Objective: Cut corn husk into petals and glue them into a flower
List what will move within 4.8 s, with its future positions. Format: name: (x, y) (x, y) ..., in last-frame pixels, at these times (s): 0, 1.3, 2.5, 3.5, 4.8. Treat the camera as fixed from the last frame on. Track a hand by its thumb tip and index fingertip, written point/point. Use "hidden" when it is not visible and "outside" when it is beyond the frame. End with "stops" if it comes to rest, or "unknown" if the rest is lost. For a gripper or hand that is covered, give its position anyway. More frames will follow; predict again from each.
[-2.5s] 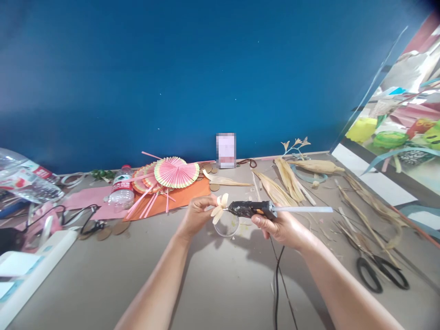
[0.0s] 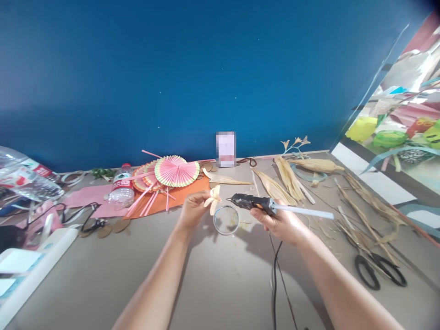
black hot glue gun: (250, 202) (228, 232) stops
corn husk flower: (213, 198) (235, 211) (235, 211) (240, 211) (245, 205)
left hand: (217, 199)/(218, 200) (237, 213)/(237, 216) (236, 213)/(236, 216) (238, 214)/(239, 217) (237, 209)/(243, 210)
right hand: (249, 213)/(257, 220) (241, 216)/(240, 214) (237, 217)/(237, 213) (241, 214)/(243, 213) (244, 209)/(247, 210)

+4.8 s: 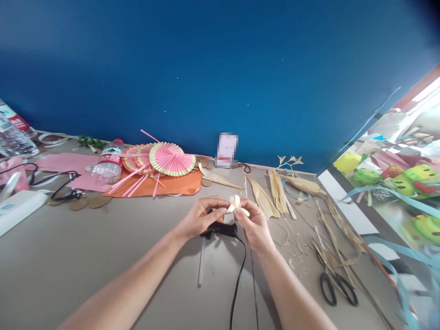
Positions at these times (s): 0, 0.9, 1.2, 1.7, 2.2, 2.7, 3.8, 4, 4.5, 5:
corn husk flower: (236, 206) (230, 208) (229, 202) (228, 206) (216, 193) (211, 190) (225, 204) (225, 204) (227, 206) (229, 210)
small corn husk petal: hidden hidden hidden hidden hidden (253, 205) (231, 210) (231, 211) (231, 212) (233, 216)
left hand: (228, 209)/(233, 211) (230, 212)/(231, 219) (230, 204)/(230, 210) (231, 209)/(232, 210) (221, 198)/(221, 198) (215, 193)/(216, 194) (228, 207)/(226, 210) (229, 209)/(227, 212) (230, 209)/(227, 213) (231, 215)/(229, 218)
right hand: (235, 210)/(236, 211) (233, 214)/(233, 213) (232, 209)/(235, 210) (232, 211)/(233, 212) (259, 194)/(257, 195) (253, 205)/(250, 204) (234, 211)/(230, 210) (234, 210)/(231, 212) (233, 210)/(232, 212) (234, 212)/(234, 216)

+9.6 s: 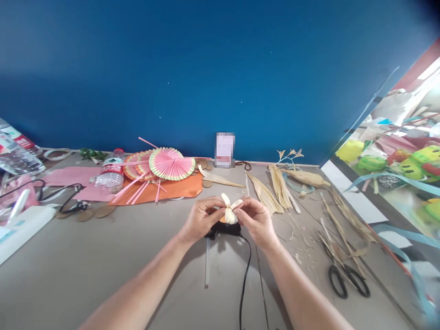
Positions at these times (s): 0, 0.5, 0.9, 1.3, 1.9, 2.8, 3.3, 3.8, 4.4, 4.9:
corn husk flower: (230, 209) (226, 202) (231, 208) (231, 211) (232, 213) (234, 218) (234, 218) (234, 220) (235, 223) (234, 219)
left hand: (229, 209)/(231, 214) (229, 204)/(229, 207) (231, 209)/(229, 213) (233, 218)/(232, 216) (233, 217)/(233, 219) (234, 220)/(238, 222) (235, 221)/(238, 223) (236, 226)/(235, 226) stops
right hand: (235, 210)/(236, 211) (232, 210)/(233, 208) (232, 208)/(234, 211) (234, 214)/(235, 215) (235, 215)/(235, 216) (235, 218)/(238, 218) (235, 218)/(239, 220) (234, 224)/(237, 224) (237, 226)/(238, 226) (236, 222)/(237, 222)

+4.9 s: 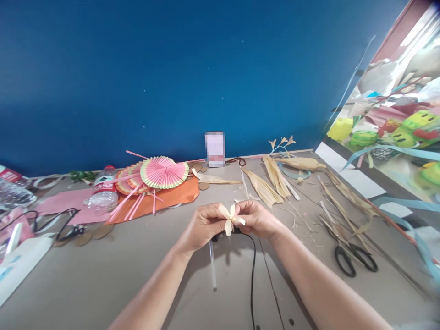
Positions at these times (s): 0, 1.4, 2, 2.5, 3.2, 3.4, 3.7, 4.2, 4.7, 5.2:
corn husk flower: (231, 218) (226, 210) (227, 214) (228, 215) (230, 215) (231, 214) (231, 216) (229, 211) (226, 210) (221, 204)
left hand: (234, 225)/(236, 224) (230, 216)/(230, 216) (230, 218)/(231, 220) (230, 218)/(229, 220) (233, 219)/(232, 223) (233, 218)/(233, 222) (235, 221)/(234, 221) (234, 218)/(232, 217) (233, 216)/(228, 217) (227, 210)/(224, 209)
right hand: (233, 221)/(235, 220) (231, 210)/(235, 212) (231, 212)/(235, 214) (232, 213)/(234, 215) (233, 215)/(236, 218) (233, 214)/(236, 217) (235, 217)/(237, 219) (233, 212)/(234, 215) (231, 210)/(233, 213) (227, 210)/(227, 209)

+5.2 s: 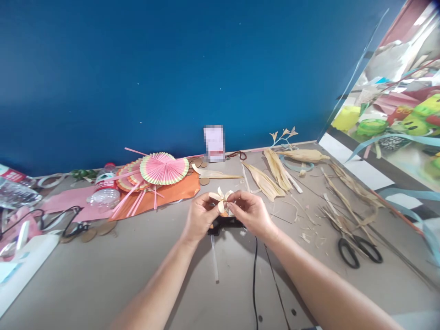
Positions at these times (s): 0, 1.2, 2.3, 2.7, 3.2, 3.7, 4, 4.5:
right hand: (228, 205)/(227, 204) (232, 204)/(230, 208) stops

